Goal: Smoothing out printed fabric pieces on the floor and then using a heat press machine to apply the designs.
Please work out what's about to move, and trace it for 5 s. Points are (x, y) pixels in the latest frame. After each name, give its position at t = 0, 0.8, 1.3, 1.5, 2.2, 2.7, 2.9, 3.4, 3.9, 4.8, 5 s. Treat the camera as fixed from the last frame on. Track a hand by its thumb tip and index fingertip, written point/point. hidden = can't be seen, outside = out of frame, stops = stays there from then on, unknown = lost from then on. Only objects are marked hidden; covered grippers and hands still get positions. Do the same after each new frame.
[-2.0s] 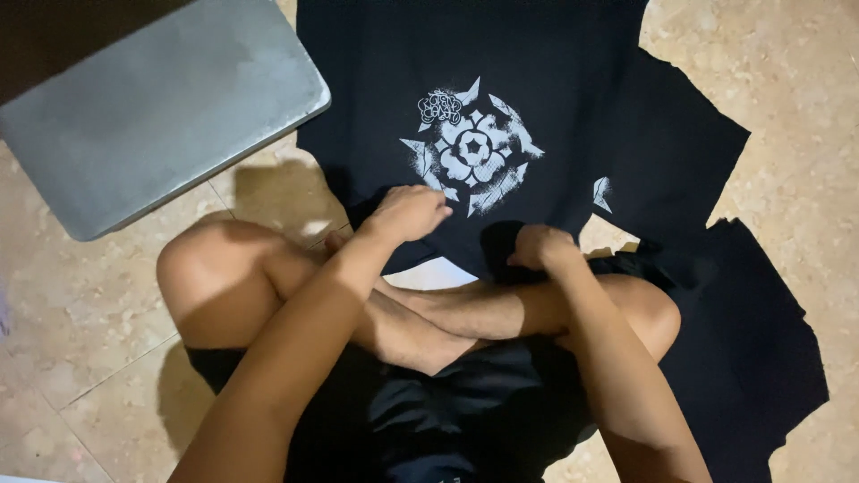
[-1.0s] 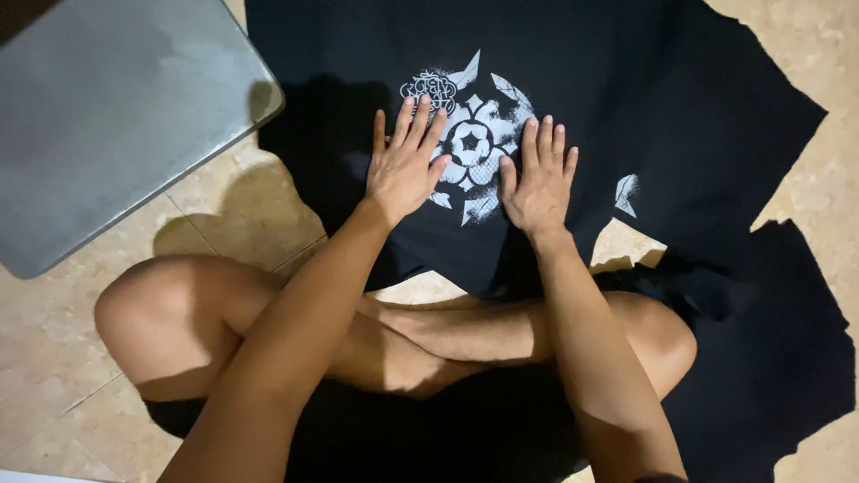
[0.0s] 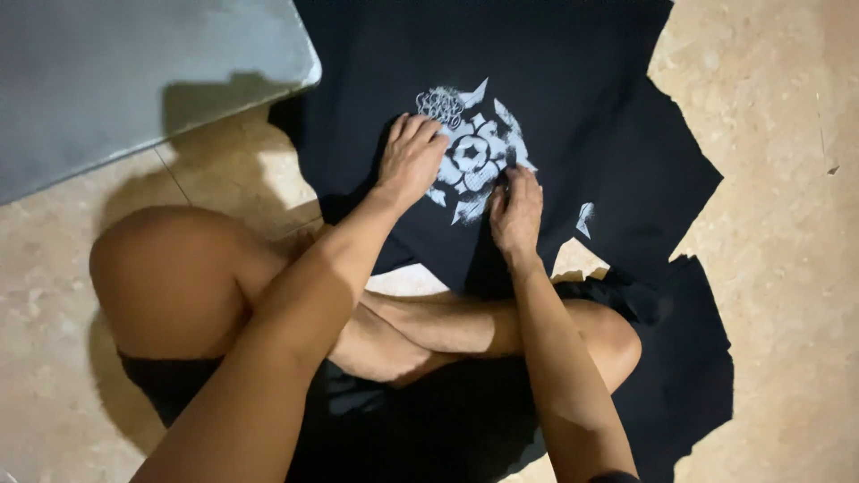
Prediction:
black fabric piece with white flower print: (472, 121) (476, 122) (474, 113) (474, 113) (474, 113) (485, 101) (501, 112) (544, 178) (525, 166) (533, 185) (534, 187)
left hand: (445, 150)/(442, 145) (440, 148)/(444, 121) (422, 183)/(429, 141) (416, 186)/(417, 143) (423, 164)/(433, 115) (445, 120)/(459, 110) (478, 126)/(491, 119) (532, 181)/(538, 182) (517, 183)/(525, 174) (526, 194)/(539, 178) (521, 192)/(530, 188)
right hand: (497, 188)/(507, 169) (517, 181)/(521, 181) (489, 221)/(509, 185) (489, 207)/(500, 198) (471, 184)/(489, 144) (515, 138)/(510, 124) (563, 138)/(556, 126) (605, 176)/(585, 197) (539, 187)/(536, 175) (544, 201)/(542, 192) (546, 200)/(544, 192)

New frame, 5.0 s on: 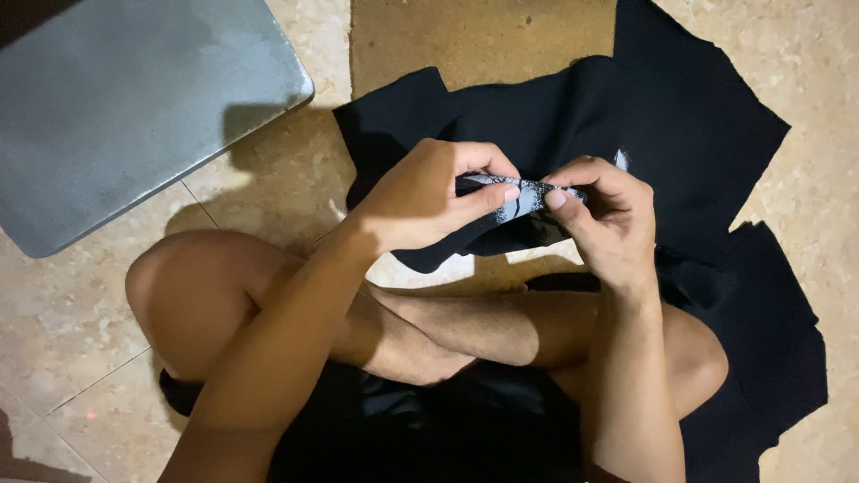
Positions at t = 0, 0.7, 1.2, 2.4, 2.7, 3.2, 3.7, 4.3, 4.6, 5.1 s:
left hand: (507, 192)/(520, 185) (511, 203)/(525, 193) (514, 211)/(525, 195) (513, 211)/(529, 202) (506, 207)/(524, 207) (507, 194)/(513, 218) (512, 202)/(521, 224) (494, 213)/(533, 210) (499, 216)/(524, 194) (518, 215)/(523, 208)
right hand: (545, 194)/(543, 186) (535, 197)/(534, 192) (538, 202)/(542, 196) (561, 195)/(555, 196) (563, 195)/(557, 195) (570, 198)/(562, 203) (580, 194)/(575, 217) (581, 192)/(575, 210) (593, 188)/(580, 203) (531, 210)/(539, 200)

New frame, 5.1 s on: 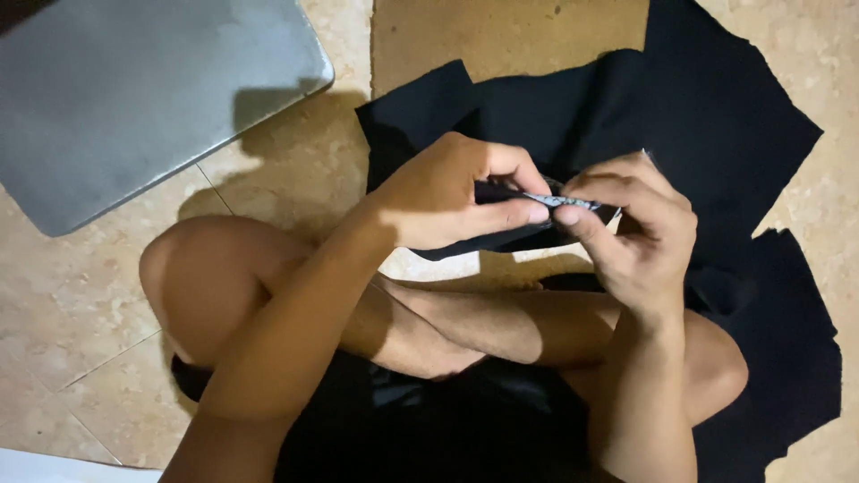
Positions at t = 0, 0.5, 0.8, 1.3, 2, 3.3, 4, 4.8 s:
black fabric piece with white flower print: (553, 181) (555, 188) (555, 189) (550, 199) (554, 203) (554, 209) (555, 209) (536, 183)
left hand: (545, 213)/(549, 206) (526, 208)/(535, 211) (527, 200)/(539, 211) (529, 199)/(535, 214) (543, 218)/(544, 214) (537, 222)/(540, 223) (539, 217)/(534, 226) (511, 147)/(513, 155)
right hand: (557, 208)/(566, 197) (565, 207)/(575, 201) (568, 210)/(573, 202) (568, 210)/(558, 208) (558, 219)/(561, 214) (554, 223)/(558, 219) (556, 222)/(558, 221) (549, 220)/(565, 159)

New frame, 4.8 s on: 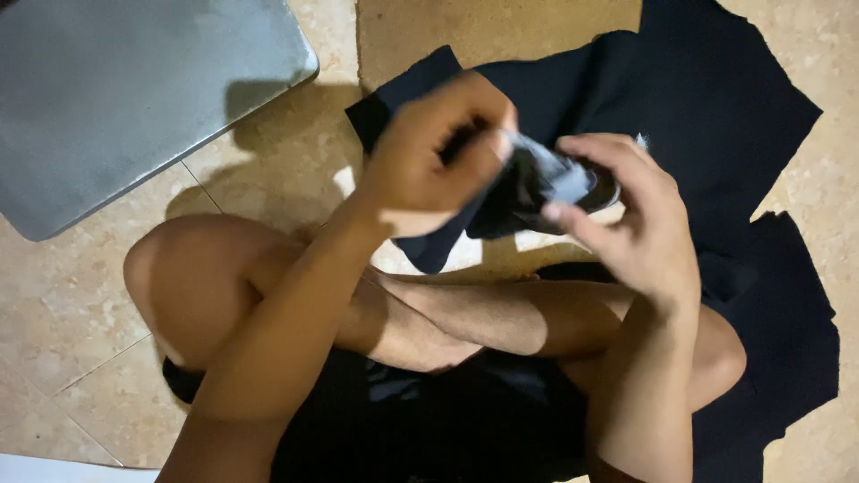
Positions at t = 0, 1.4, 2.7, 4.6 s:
black fabric piece with white flower print: (530, 174) (570, 251) (557, 269) outside
left hand: (502, 138)/(505, 146) (568, 248)/(588, 207) (584, 271)/(585, 263) outside
right hand: (544, 211)/(560, 148) (613, 245)/(589, 223) (621, 271)/(620, 251) outside

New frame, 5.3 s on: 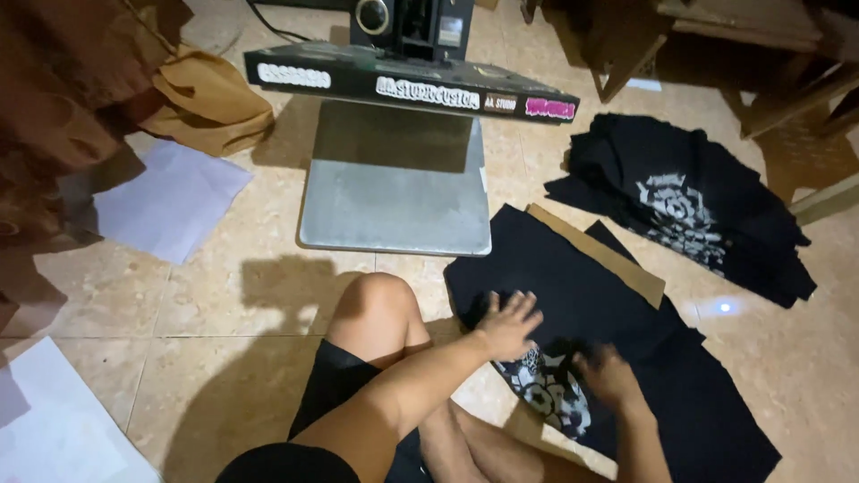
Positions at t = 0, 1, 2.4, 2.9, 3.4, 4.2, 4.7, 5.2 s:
black fabric piece with white flower print: (564, 322) (578, 269) stops
black sticker-covered heat press lid with lever handle: (413, 75) (413, 75) (398, 121) (430, 124) (426, 120) (371, 103) (390, 77) (381, 96)
left hand: (533, 346)/(537, 316) outside (459, 29)/outside (453, 119)/(429, 133) (453, 110)/(439, 141) (442, 59)/(442, 91) outside outside
right hand: (572, 358)/(587, 352) (521, 272)/(549, 248) (472, 52)/outside (449, 121)/(451, 114) (461, 136)/(456, 128) (458, 94)/(476, 88) outside outside

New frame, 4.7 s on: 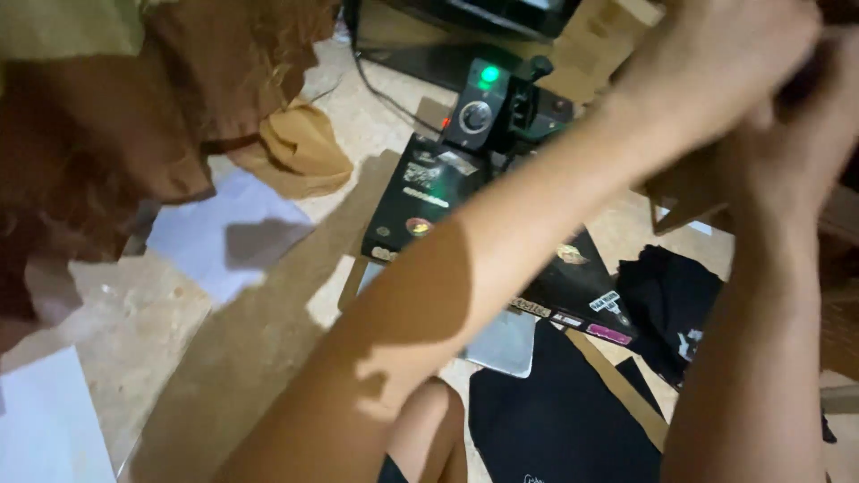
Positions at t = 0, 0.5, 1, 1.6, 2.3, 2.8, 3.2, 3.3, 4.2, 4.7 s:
black sticker-covered heat press lid with lever handle: (503, 231) (517, 264) (507, 292) (535, 291) (557, 209) (551, 202) (547, 200) (550, 201) (553, 215) (560, 275)
left hand: (780, 21)/(765, 44) (642, 217)/(659, 198) (532, 349)/(547, 335) (655, 185)/(699, 141) outside outside outside outside outside (689, 106)/(743, 45)
right hand: (756, 66)/(775, 73) (643, 231)/(662, 203) (542, 347)/(546, 325) (660, 191)/(700, 142) outside outside outside outside outside (704, 106)/(778, 51)

